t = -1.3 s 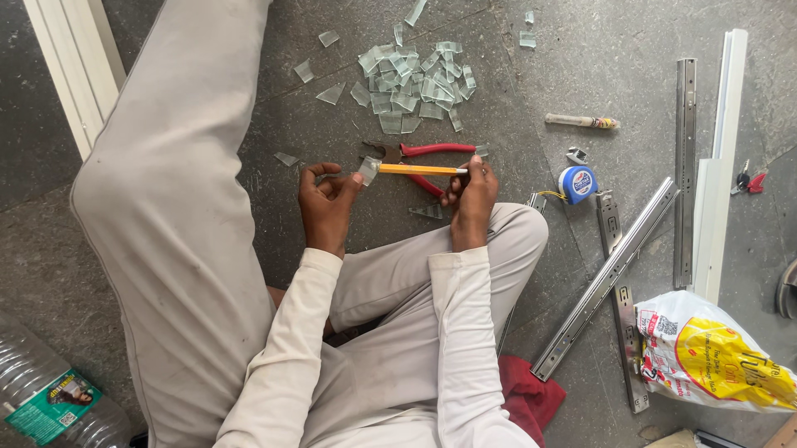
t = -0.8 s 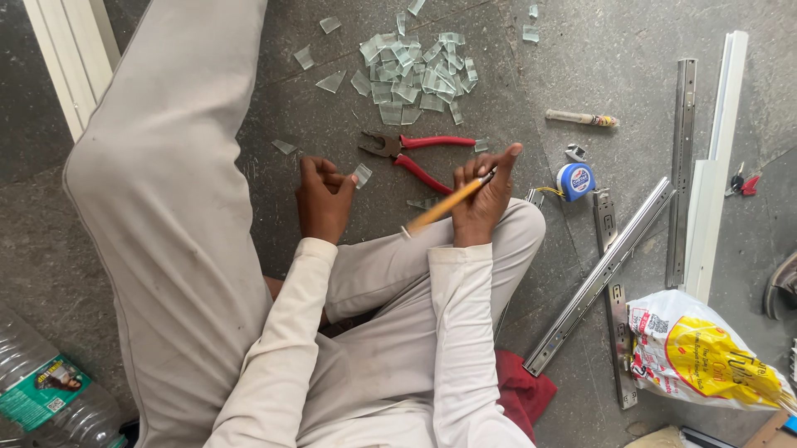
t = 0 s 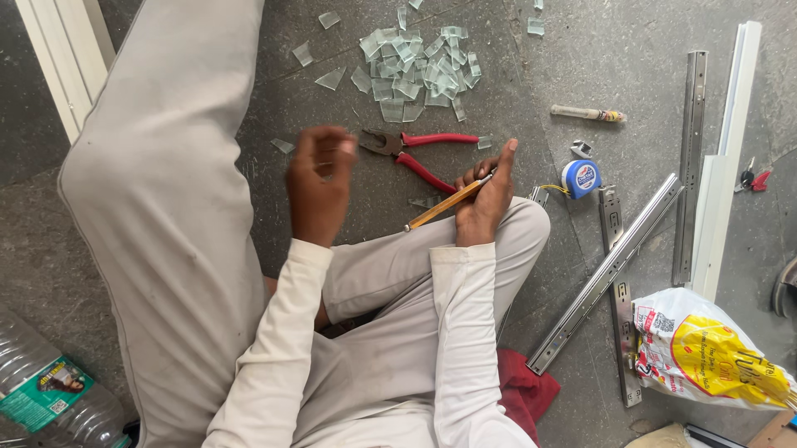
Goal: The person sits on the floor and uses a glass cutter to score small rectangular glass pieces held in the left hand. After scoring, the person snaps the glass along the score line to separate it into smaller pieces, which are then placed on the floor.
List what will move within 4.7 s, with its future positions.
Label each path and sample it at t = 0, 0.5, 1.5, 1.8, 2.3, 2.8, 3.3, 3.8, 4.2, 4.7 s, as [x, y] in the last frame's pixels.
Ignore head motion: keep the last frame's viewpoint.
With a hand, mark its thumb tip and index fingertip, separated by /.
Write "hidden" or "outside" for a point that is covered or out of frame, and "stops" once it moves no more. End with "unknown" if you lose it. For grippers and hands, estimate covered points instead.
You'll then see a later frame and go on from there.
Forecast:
yellow-handled glass cutter: [450, 202] [448, 221] [445, 221] [453, 218] [456, 224] [451, 224] [450, 224] [451, 225] [463, 384] [424, 398]
left hand: [350, 146]/[341, 134] [296, 151]/[276, 123] [377, 228]/[360, 212] [403, 186]/[394, 168] [416, 217]/[414, 199] [408, 217]/[402, 206] [365, 212]/[354, 199] [296, 156]/[320, 156] [334, 166]/[348, 173] [295, 191]/[294, 165]
right hand: [521, 141]/[493, 173] [485, 136]/[476, 177] [499, 141]/[482, 181] [519, 149]/[496, 185] [522, 156]/[497, 192] [521, 159]/[493, 192] [520, 161]/[492, 194] [521, 161]/[494, 195] [464, 309]/[468, 338] [409, 338]/[416, 314]

